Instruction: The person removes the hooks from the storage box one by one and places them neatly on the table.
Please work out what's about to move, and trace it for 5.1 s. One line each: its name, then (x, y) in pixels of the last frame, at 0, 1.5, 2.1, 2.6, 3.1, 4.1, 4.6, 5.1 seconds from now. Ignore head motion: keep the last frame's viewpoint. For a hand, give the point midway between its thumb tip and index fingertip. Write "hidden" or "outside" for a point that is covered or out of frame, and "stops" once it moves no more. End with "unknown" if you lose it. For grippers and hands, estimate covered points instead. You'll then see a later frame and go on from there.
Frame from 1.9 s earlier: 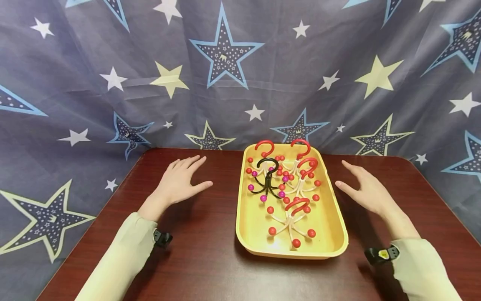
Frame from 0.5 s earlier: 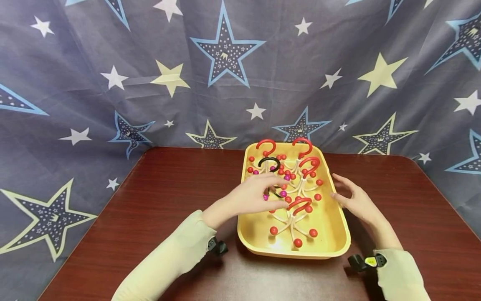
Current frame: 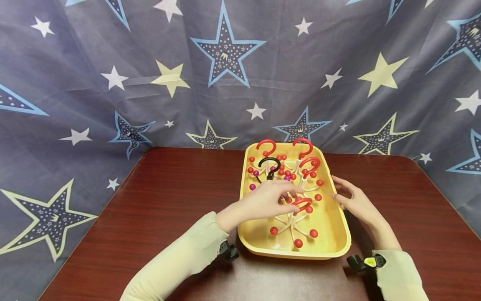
white multi-prong hook with red top: (293, 221) (268, 191) (233, 174) (220, 166) (219, 164) (221, 165) stops
left hand: (296, 200) (260, 166) (221, 147) (206, 140) (206, 140) (210, 144) (212, 145) (221, 141)

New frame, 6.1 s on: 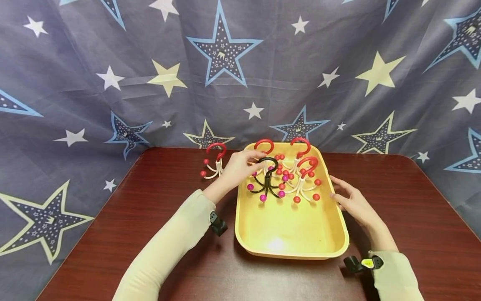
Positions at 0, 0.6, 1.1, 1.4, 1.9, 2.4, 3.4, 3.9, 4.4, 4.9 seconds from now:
black multi-prong hook with magenta tips: (268, 180) (267, 178) (263, 170) (258, 164) (234, 160) (211, 164) (183, 163) stops
left hand: (261, 160) (259, 157) (253, 147) (246, 140) (218, 133) (192, 136) (166, 138) (168, 143) (169, 145) (173, 144)

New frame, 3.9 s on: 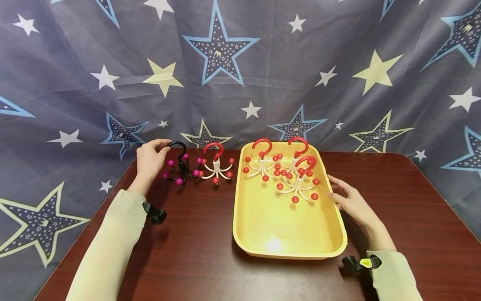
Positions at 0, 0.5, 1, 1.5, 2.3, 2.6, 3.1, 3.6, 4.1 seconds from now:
left hand: (165, 143) (166, 145) (169, 145) (195, 136) (260, 144) (284, 152) (300, 158) (300, 159) (294, 151)

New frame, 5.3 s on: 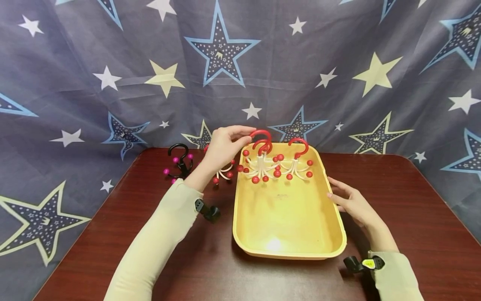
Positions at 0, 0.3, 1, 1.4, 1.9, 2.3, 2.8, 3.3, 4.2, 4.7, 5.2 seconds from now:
white multi-prong hook with red top: (261, 161) (248, 162) (221, 167) (213, 173) (209, 179) (208, 185) (210, 189) (207, 184) stops
left hand: (249, 134) (233, 134) (206, 141) (197, 147) (191, 156) (191, 163) (194, 169) (197, 167) (242, 143) (253, 139) (257, 141)

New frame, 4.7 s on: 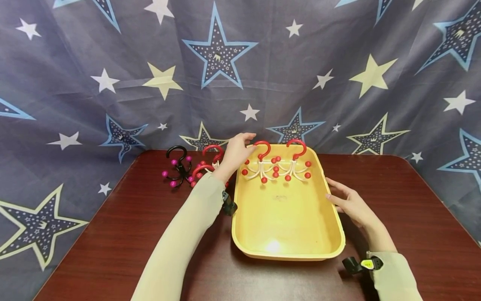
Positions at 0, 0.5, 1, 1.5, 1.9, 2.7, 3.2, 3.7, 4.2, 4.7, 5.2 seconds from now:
white multi-prong hook with red top: (261, 165) (261, 164) (261, 163) (260, 158) (258, 158) (239, 152) (211, 151) (184, 162) (169, 176) (162, 185) (164, 190)
left hand: (252, 140) (255, 142) (256, 140) (253, 135) (250, 133) (225, 122) (191, 120) (160, 132) (146, 150) (142, 161) (144, 169)

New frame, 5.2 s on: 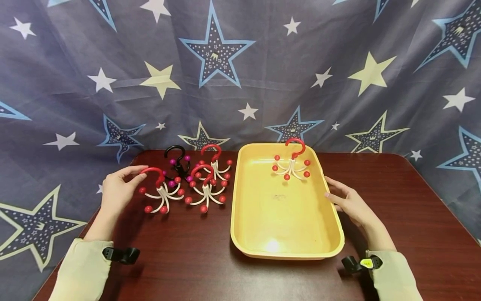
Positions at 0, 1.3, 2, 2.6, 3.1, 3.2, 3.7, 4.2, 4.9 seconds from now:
left hand: (142, 169) (178, 148) (235, 139) (270, 140) (282, 138) (283, 137) (290, 140) (287, 143) (282, 141)

